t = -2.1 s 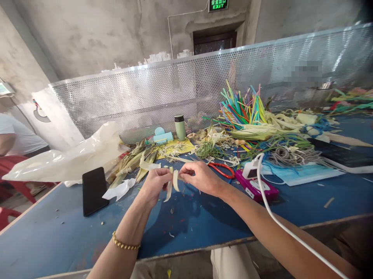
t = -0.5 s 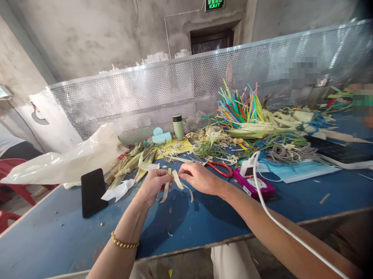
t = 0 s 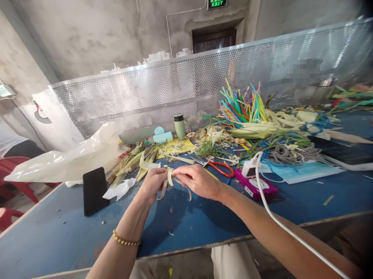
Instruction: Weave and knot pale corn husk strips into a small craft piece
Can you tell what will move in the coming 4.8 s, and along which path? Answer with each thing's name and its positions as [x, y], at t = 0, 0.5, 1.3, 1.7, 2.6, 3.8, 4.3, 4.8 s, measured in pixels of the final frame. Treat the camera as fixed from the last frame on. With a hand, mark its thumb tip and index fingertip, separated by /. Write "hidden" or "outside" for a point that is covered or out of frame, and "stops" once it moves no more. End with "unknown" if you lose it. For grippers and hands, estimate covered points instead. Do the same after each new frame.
pale knotted corn husk strips: [171, 175] [175, 175] [175, 178] [177, 175] [175, 175] [177, 177] [180, 185] [186, 192]
left hand: [174, 176]/[171, 181] [177, 179]/[174, 184] [178, 183]/[175, 187] [178, 181]/[174, 185] [175, 178]/[173, 184] [179, 183]/[180, 186] [180, 192]/[174, 191] [187, 197]/[180, 198]
right hand: [178, 175]/[170, 178] [184, 175]/[176, 175] [178, 181]/[179, 182] [180, 166]/[183, 169] [180, 175]/[183, 180] [175, 174]/[180, 172] [176, 179]/[179, 180] [172, 167]/[173, 169]

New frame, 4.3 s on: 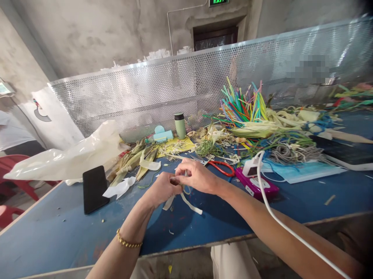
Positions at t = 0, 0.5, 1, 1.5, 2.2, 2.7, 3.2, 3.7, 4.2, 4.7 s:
pale knotted corn husk strips: [180, 184] [186, 191] [177, 171] [176, 170] [178, 172] [179, 171] [180, 171] [179, 171] [180, 175] [179, 172]
left hand: [180, 191]/[173, 189] [187, 196]/[180, 197] [180, 174]/[175, 178] [181, 173]/[176, 179] [185, 177]/[180, 179] [182, 173]/[180, 178] [180, 168]/[178, 169] [179, 167]/[175, 172] [183, 169]/[182, 175] [182, 169]/[181, 176]
right hand: [176, 178]/[179, 179] [172, 166]/[173, 168] [180, 160]/[182, 166] [177, 168]/[182, 173] [184, 176]/[184, 175] [179, 174]/[182, 173] [178, 173]/[182, 173] [180, 168]/[182, 171] [180, 173]/[182, 173] [180, 166]/[184, 171]

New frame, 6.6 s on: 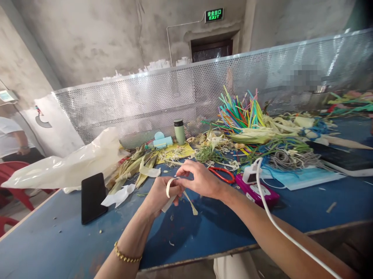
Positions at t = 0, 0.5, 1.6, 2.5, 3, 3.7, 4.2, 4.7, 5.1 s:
pale knotted corn husk strips: [177, 184] [180, 188] [172, 174] [171, 179] [169, 179] [173, 173] [177, 174] stops
left hand: [186, 188]/[183, 192] [187, 194]/[185, 197] [175, 171]/[173, 173] [176, 171]/[174, 178] [172, 169]/[173, 170] [177, 173]/[177, 172] [181, 176]/[182, 176] [181, 177]/[181, 178] [182, 178]/[183, 180]
right hand: [180, 176]/[180, 177] [176, 181]/[179, 184] [179, 174]/[181, 181] [171, 188]/[174, 199] [171, 195]/[176, 207] [183, 171]/[180, 170] [180, 169]/[177, 167] [179, 174]/[179, 177] [178, 174]/[181, 179]

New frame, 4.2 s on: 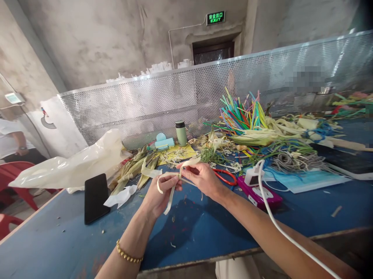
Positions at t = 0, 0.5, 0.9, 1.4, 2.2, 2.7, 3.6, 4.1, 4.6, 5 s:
pale knotted corn husk strips: [178, 176] [179, 178] [180, 178] [182, 181] [184, 181] [181, 180] [184, 186] [186, 175] [188, 175] [178, 169]
left hand: [183, 177]/[183, 178] [183, 178]/[183, 180] [183, 180]/[184, 182] [187, 183]/[187, 189] [190, 184]/[187, 189] [184, 178]/[183, 182] [189, 186]/[185, 191] [193, 181]/[189, 184] [194, 182]/[190, 184] [179, 168]/[178, 166]
right hand: [181, 170]/[178, 169] [181, 175]/[181, 179] [180, 176]/[183, 180] [180, 178]/[181, 180] [180, 175]/[182, 179] [182, 174]/[186, 179] [194, 158]/[193, 161] [187, 169]/[188, 174] [188, 166]/[190, 172] [187, 166]/[190, 174]

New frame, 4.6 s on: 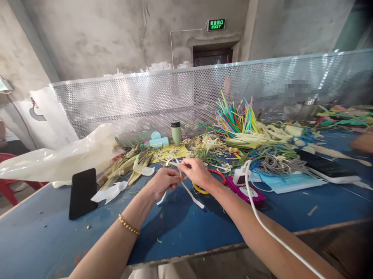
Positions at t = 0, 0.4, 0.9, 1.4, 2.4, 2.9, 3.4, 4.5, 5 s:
pale knotted corn husk strips: [180, 173] [170, 166] [170, 169] [173, 170] [176, 168] [176, 167] [175, 167] [178, 168] [176, 176]
left hand: [185, 179]/[181, 182] [171, 166]/[170, 164] [174, 163]/[171, 163] [179, 167]/[176, 168] [180, 169]/[179, 165] [180, 170]/[179, 168] [178, 165]/[177, 167] [182, 172]/[182, 172] [186, 181]/[182, 181]
right hand: [180, 164]/[182, 170] [179, 164]/[181, 172] [172, 171]/[173, 177] [176, 170]/[178, 178] [180, 167]/[179, 171] [180, 167]/[180, 170] [178, 165]/[183, 171] [185, 158]/[188, 166] [176, 172]/[177, 174]

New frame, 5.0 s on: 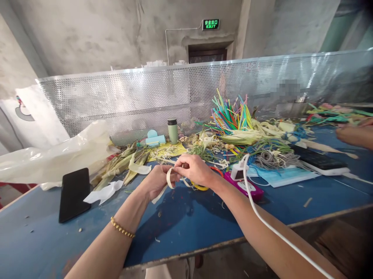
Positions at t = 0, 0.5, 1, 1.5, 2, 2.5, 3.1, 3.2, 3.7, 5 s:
pale knotted corn husk strips: [174, 173] [176, 170] [177, 171] [174, 165] [174, 165] [172, 164] [174, 164] [173, 163] [175, 165] [177, 165]
left hand: [184, 178]/[180, 177] [184, 171]/[180, 175] [187, 176]/[181, 179] [178, 168]/[175, 169] [178, 169]/[175, 168] [177, 167]/[174, 168] [178, 166]/[176, 168] [178, 164]/[176, 168] [179, 166]/[177, 169] [182, 169]/[177, 175]
right hand: [173, 168]/[175, 171] [177, 165]/[178, 168] [178, 166]/[178, 170] [180, 157]/[183, 165] [178, 168]/[178, 171] [176, 166]/[177, 169] [175, 166]/[177, 167] [173, 163]/[177, 167] [177, 159]/[180, 163] [178, 162]/[181, 165]

